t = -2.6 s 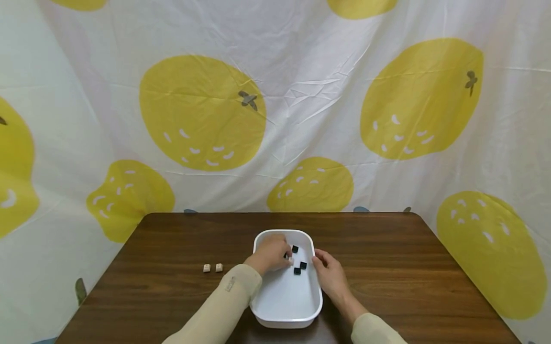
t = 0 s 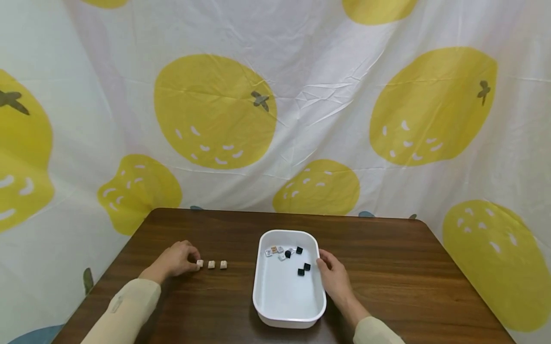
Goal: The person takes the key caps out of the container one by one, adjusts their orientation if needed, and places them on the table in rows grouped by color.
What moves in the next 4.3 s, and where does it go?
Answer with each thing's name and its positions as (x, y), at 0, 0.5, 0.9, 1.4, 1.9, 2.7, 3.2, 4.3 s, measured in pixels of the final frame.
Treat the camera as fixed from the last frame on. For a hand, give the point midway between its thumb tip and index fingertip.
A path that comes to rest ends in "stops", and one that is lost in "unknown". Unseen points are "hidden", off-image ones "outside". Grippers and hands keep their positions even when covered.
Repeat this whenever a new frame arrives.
left hand: (206, 260) (206, 261) (206, 262) (205, 260) (211, 248) (258, 232) (279, 241) (278, 245)

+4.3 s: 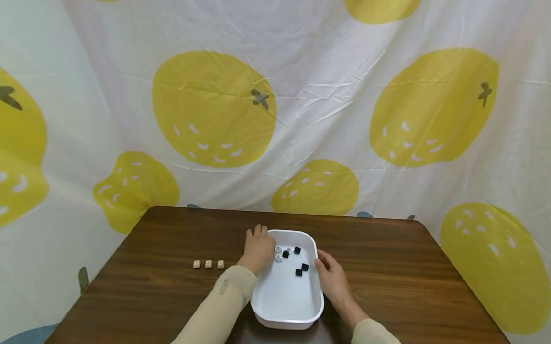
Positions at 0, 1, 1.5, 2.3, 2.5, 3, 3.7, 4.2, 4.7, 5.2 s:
beige key cap: hidden hidden (272, 261) (274, 267) (274, 266) (275, 268) (273, 272) (274, 272) (277, 272) (279, 262)
left hand: (276, 245) (277, 252) (273, 253) (275, 262) (277, 263) (278, 264) (274, 263) (279, 264) (279, 267) (281, 258)

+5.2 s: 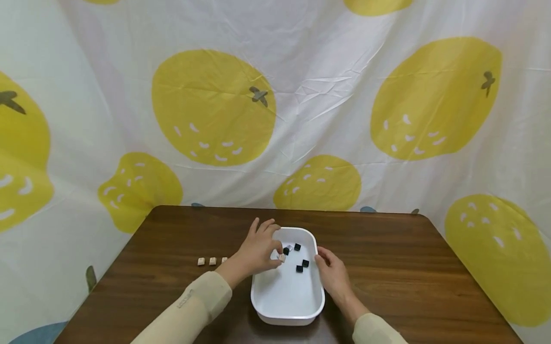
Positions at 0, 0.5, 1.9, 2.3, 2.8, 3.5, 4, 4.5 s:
beige key cap: (282, 258) (264, 250) (187, 260) stops
left hand: (284, 254) (265, 247) (195, 258) (197, 258) (197, 258) (196, 256) (236, 235) (289, 243)

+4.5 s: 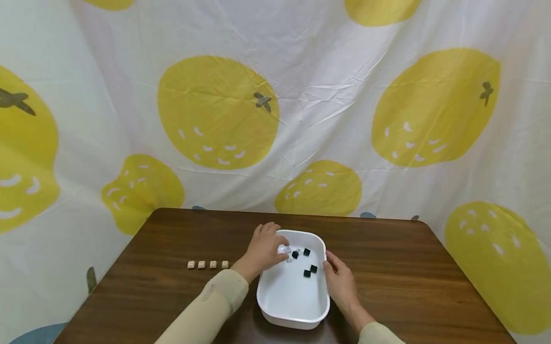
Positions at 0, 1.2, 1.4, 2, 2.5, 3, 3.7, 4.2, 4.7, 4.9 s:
white key cap: (289, 259) (291, 261) (292, 262) (292, 263) (294, 263) (294, 264) (294, 258) (235, 235) (218, 271) (222, 277)
left hand: (290, 247) (294, 258) (294, 257) (294, 258) (298, 253) (299, 257) (297, 253) (243, 234) (225, 266) (227, 273)

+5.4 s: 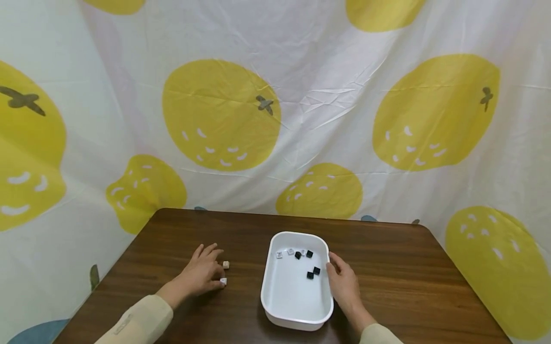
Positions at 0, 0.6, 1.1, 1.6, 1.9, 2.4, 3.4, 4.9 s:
white key cap: (279, 255) (279, 255) (279, 255) hidden hidden hidden hidden (283, 268)
left hand: (229, 277) (232, 272) (264, 244) (285, 246) (285, 244) (288, 254) (282, 252) (285, 259)

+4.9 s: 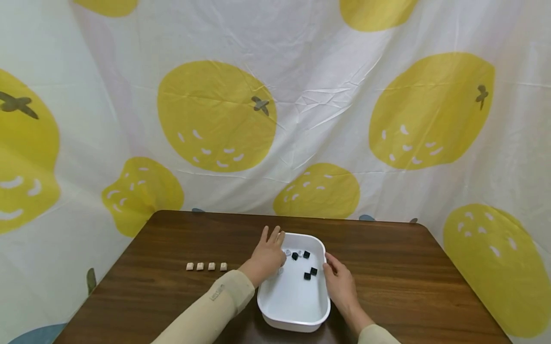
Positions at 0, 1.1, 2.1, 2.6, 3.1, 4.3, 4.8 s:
white key cap: (281, 269) (283, 264) (209, 278) stops
left hand: (283, 260) (288, 262) (215, 272) (216, 272) (244, 247) (290, 253) (288, 255)

